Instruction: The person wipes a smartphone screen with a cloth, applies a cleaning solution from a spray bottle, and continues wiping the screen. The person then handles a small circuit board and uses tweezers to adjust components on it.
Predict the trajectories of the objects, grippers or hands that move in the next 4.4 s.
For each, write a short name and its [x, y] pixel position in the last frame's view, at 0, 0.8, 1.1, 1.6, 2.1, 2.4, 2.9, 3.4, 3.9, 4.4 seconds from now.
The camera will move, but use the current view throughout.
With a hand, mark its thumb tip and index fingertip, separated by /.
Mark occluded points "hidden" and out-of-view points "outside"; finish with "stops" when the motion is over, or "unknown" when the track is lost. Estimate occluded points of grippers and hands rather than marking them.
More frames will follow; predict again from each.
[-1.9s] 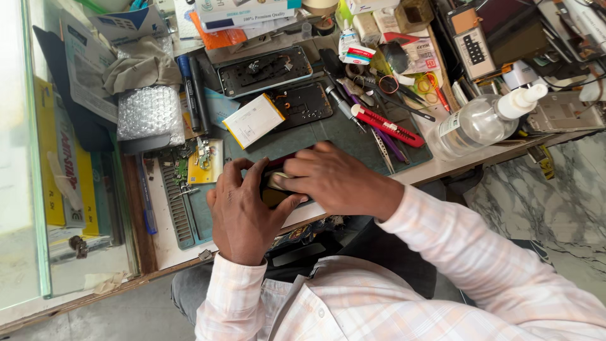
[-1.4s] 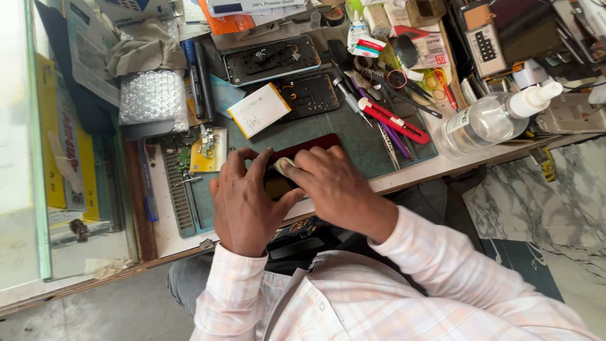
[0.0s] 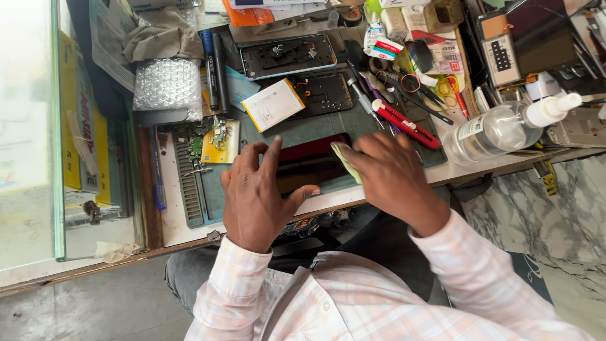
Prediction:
light green cleaning cloth: [345, 160] [285, 170] [274, 162] [274, 164] [263, 158] [260, 160] [265, 161] stops
left hand: [319, 193]/[275, 137] [321, 207]/[242, 120] [286, 196]/[218, 133] [295, 194]/[272, 191] [297, 194]/[274, 195] [296, 208]/[276, 195] [288, 249]/[282, 232] [275, 225]/[250, 221] [245, 248]/[232, 248] [258, 236]/[244, 246]
right hand: [359, 166]/[338, 150] [304, 186]/[282, 164] [302, 174]/[276, 158] [297, 172]/[273, 163] [288, 172]/[267, 156] [288, 170]/[260, 157] [291, 167]/[262, 155] [290, 169]/[261, 157] [288, 169]/[260, 159] [285, 169]/[259, 158]

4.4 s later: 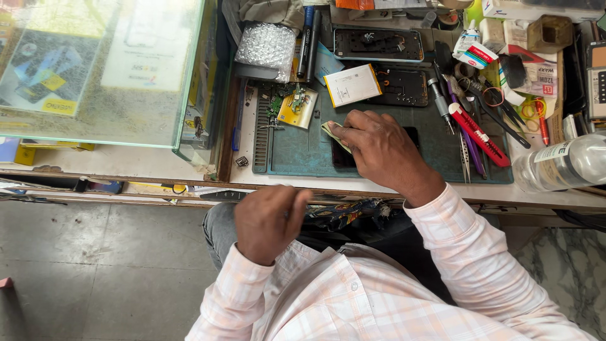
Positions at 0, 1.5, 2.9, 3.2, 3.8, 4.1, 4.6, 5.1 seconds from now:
light green cleaning cloth: [333, 132] [333, 133] [334, 132] [336, 136] [336, 129] [341, 147] [337, 146] [335, 159]
left hand: [312, 193]/[296, 199] [223, 165]/[207, 135] [358, 217]/[342, 164] [357, 219]/[341, 164] [356, 221]/[337, 165] stops
right hand: [349, 141]/[329, 125] [348, 143]/[331, 127] [355, 136]/[329, 130] [356, 141]/[330, 136] [354, 133]/[331, 128] [361, 142]/[332, 142] [356, 147]/[329, 141] [355, 159]/[330, 156]

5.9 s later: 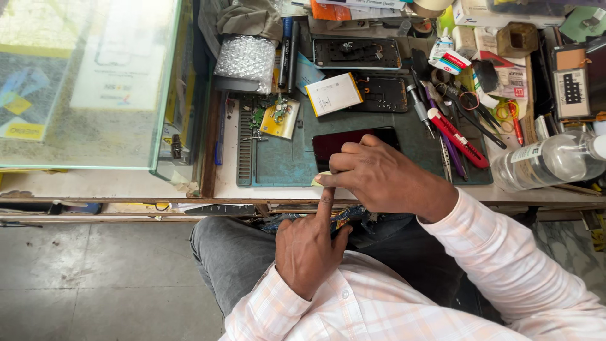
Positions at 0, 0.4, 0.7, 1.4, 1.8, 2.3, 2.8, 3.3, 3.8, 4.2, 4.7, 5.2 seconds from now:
light green cleaning cloth: [322, 179] [324, 166] [318, 147] [321, 153] [327, 155] [324, 149] [323, 145] [354, 166] [404, 166] [345, 172] [338, 176] [408, 164]
left hand: [348, 230]/[326, 182] [347, 235]/[326, 177] [347, 237]/[328, 178] [348, 234]/[327, 178] [349, 234]/[328, 179] [350, 233]/[329, 178] [350, 231]/[329, 177] [346, 231]/[329, 177] [327, 181]/[317, 145] [325, 181]/[318, 139] [326, 181]/[319, 138] [335, 183]/[319, 138]
right hand: [349, 181]/[322, 180] [345, 174]/[320, 162] [341, 158]/[316, 144] [345, 162]/[322, 148] [350, 166]/[326, 151] [353, 154]/[323, 143] [343, 152]/[318, 141] [378, 174]/[351, 163] [420, 175]/[390, 163] [370, 177]/[347, 169] [363, 184]/[340, 173] [430, 176]/[409, 162]

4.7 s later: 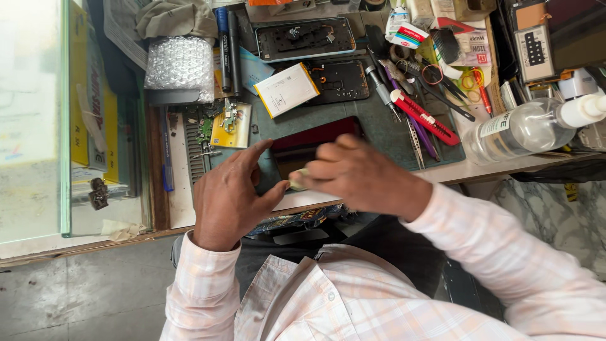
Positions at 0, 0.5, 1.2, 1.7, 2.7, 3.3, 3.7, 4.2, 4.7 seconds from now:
light green cleaning cloth: [298, 179] [372, 154] [360, 136] [366, 131] [375, 140] [374, 137] [277, 138] [292, 141] [273, 137]
left hand: [285, 186]/[270, 141] [296, 187]/[271, 140] [306, 183]/[270, 135] stops
right hand: [326, 183]/[300, 175] [397, 164]/[372, 152] [371, 148]/[358, 129] [366, 133]/[370, 129] [374, 143]/[381, 141] [369, 134]/[373, 128] [282, 155]/[285, 144] [292, 152]/[295, 145] [282, 145]/[283, 140]

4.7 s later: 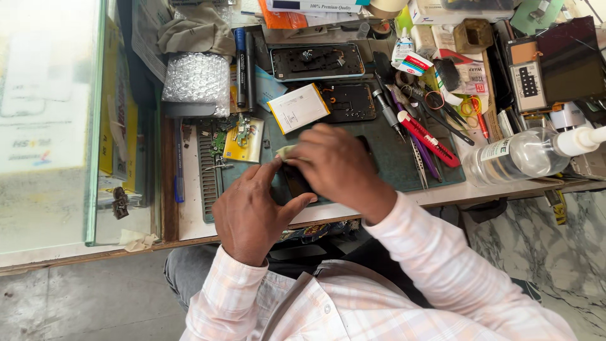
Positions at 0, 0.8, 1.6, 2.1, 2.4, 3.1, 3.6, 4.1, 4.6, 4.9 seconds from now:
light green cleaning cloth: [285, 152] [333, 145] [368, 181] [350, 177] [340, 180] [312, 179] [297, 176] [317, 167] [325, 175] [295, 182]
left hand: [315, 201]/[279, 158] [312, 199]/[276, 158] [313, 199]/[274, 158] [313, 199]/[276, 158] [312, 200]/[277, 157] [306, 201]/[280, 154] [314, 209]/[279, 155] [321, 211]/[279, 152] [319, 214]/[272, 155] [316, 214]/[261, 142]
right hand: [294, 161]/[295, 156] [331, 152]/[334, 147] [364, 182]/[363, 174] [369, 163]/[365, 154] [346, 199]/[344, 153] [317, 233]/[303, 176] [296, 238]/[296, 160] [311, 215]/[328, 143] [318, 227]/[323, 153] [304, 245]/[289, 170]

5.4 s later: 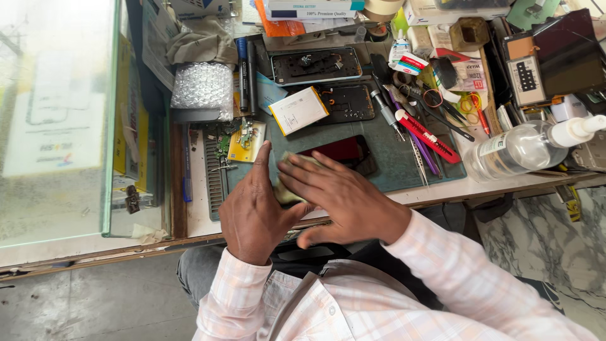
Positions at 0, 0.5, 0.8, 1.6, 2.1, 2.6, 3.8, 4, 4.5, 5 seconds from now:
light green cleaning cloth: [292, 180] [290, 176] [340, 179] [345, 166] [348, 182] [334, 185] [358, 181] [351, 169] [322, 191] [294, 183]
left hand: [315, 211]/[264, 141] [319, 209]/[267, 144] [319, 212]/[277, 157] [320, 211]/[280, 157] [324, 211]/[278, 160] [323, 207]/[280, 157] [315, 198]/[280, 160] [318, 199]/[282, 160] [323, 221]/[278, 161] [322, 217]/[278, 161]
right hand: [302, 248]/[288, 175] [293, 239]/[291, 160] [344, 224]/[345, 164] [339, 202]/[356, 144] [349, 218]/[358, 161] [335, 235]/[342, 170] [356, 218]/[370, 162] [350, 199]/[364, 145] [331, 253]/[324, 186] [298, 242]/[291, 167]

